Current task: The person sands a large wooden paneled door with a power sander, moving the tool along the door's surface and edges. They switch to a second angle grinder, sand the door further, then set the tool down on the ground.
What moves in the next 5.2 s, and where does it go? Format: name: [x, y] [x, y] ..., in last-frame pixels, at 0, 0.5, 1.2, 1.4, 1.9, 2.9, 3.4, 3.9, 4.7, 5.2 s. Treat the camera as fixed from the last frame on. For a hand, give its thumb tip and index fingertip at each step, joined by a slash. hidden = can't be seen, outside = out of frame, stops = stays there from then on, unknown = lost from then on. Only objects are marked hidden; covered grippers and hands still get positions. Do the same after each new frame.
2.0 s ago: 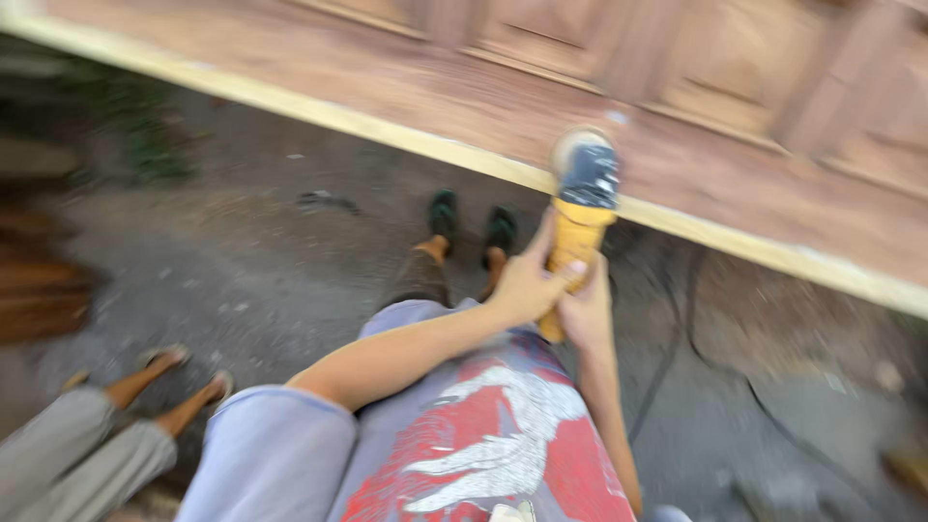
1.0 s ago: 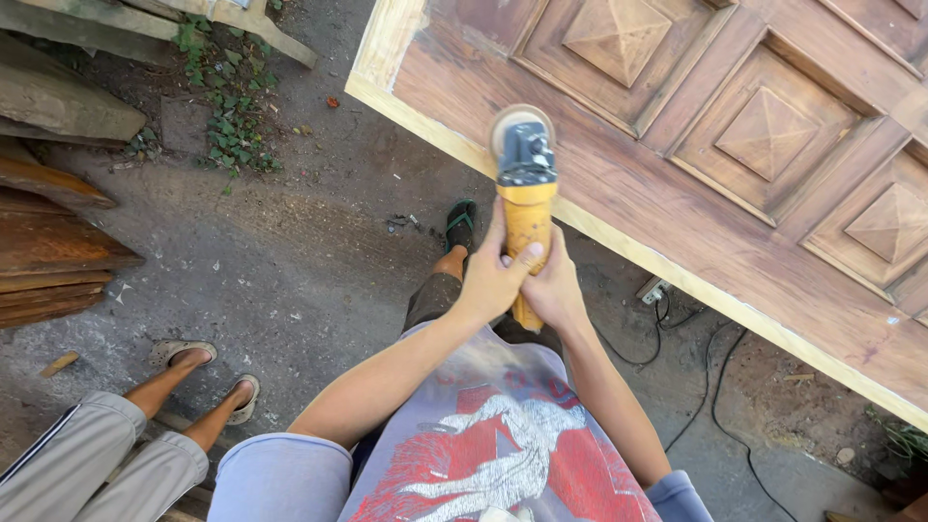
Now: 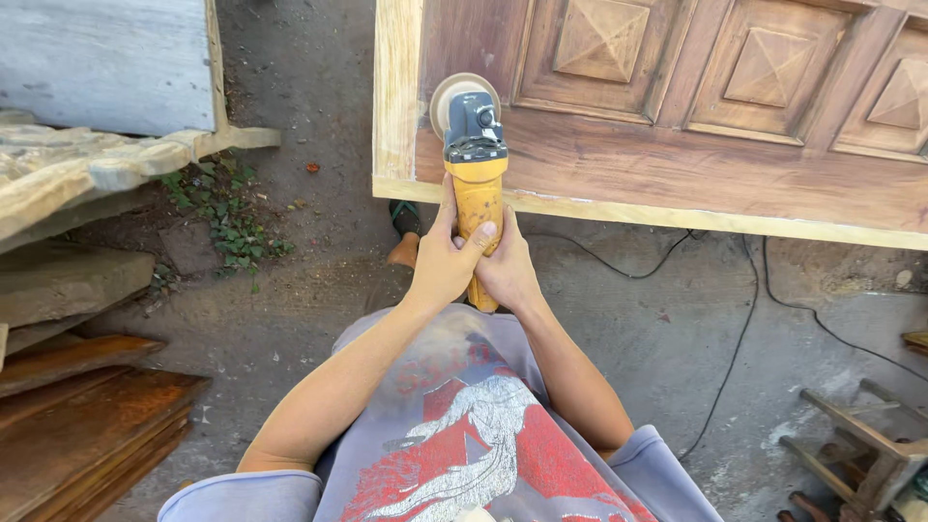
small yellow angle grinder with sanding disc: [476, 186] [454, 190] [449, 188] [439, 210] [487, 211] [485, 230] [721, 251] [656, 190] [475, 95] [428, 44]
left hand: [489, 228]/[446, 173] [467, 235]/[423, 186] [460, 237]/[419, 190] [457, 238]/[413, 188] [495, 254]/[457, 202] [507, 267]/[478, 217] [628, 346]/[670, 310] [587, 284]/[573, 210] [477, 202]/[489, 157] [440, 146]/[405, 101]
right hand: [459, 241]/[482, 207] [438, 244]/[462, 208] [431, 245]/[453, 209] [432, 258]/[457, 215] [465, 260]/[487, 224] [477, 279]/[498, 236] [671, 271]/[680, 237] [612, 219]/[615, 190] [455, 171]/[439, 102] [490, 118]/[494, 65]

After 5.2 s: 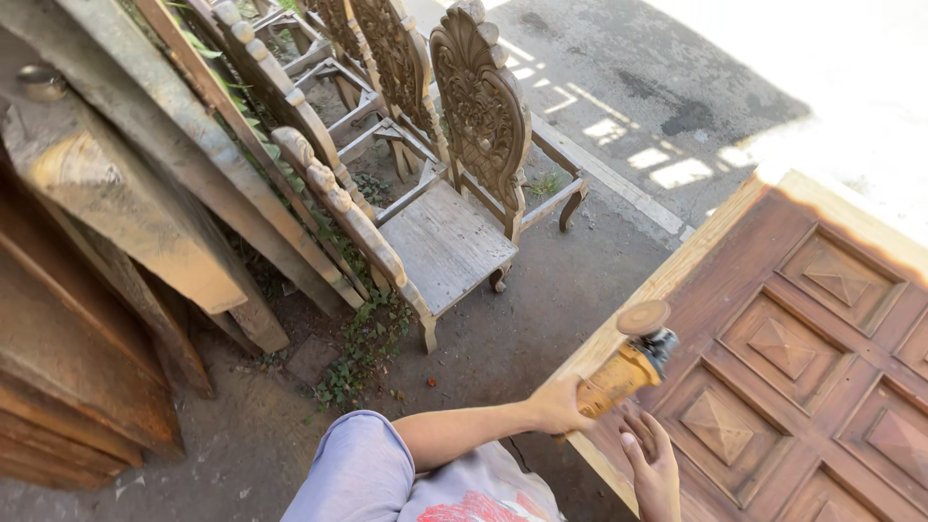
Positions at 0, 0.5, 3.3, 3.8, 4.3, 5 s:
small yellow angle grinder with sanding disc: [621, 374] [596, 366] [623, 379] [587, 405] outside outside
left hand: [592, 426]/[582, 390] [580, 416]/[562, 386] [613, 437]/[587, 374] [584, 469]/[566, 449] unknown
right hand: [629, 439]/[644, 416] [710, 496]/[732, 477] unknown

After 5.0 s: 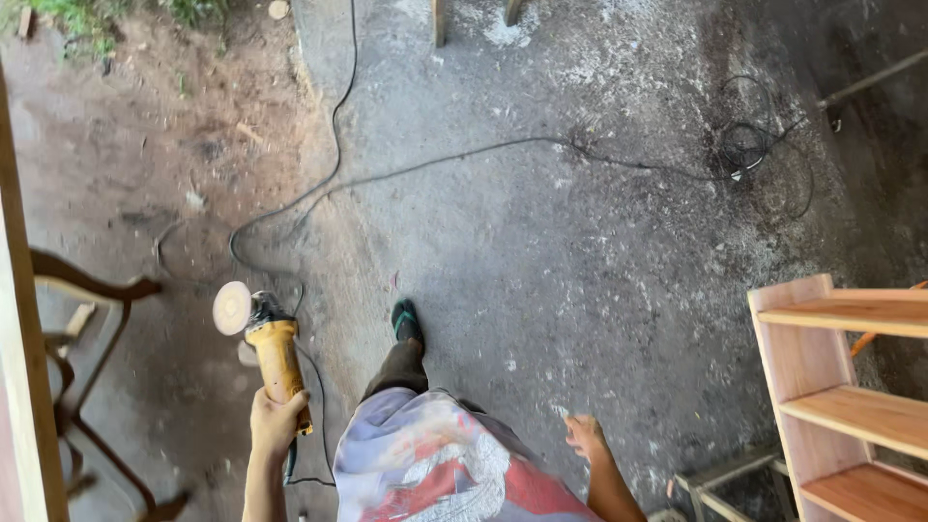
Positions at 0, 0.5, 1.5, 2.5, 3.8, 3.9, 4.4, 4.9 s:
small yellow angle grinder with sanding disc: [274, 352] [345, 102] outside outside stops
left hand: [305, 389]/[287, 387] [356, 140]/[332, 127] outside outside outside outside outside [477, 73]/[443, 93]
right hand: [555, 401]/[559, 411] [544, 301]/[543, 311] [562, 63]/[565, 80] outside/[583, 10] [650, 33]/[651, 54] [651, 29]/[654, 49] outside outside

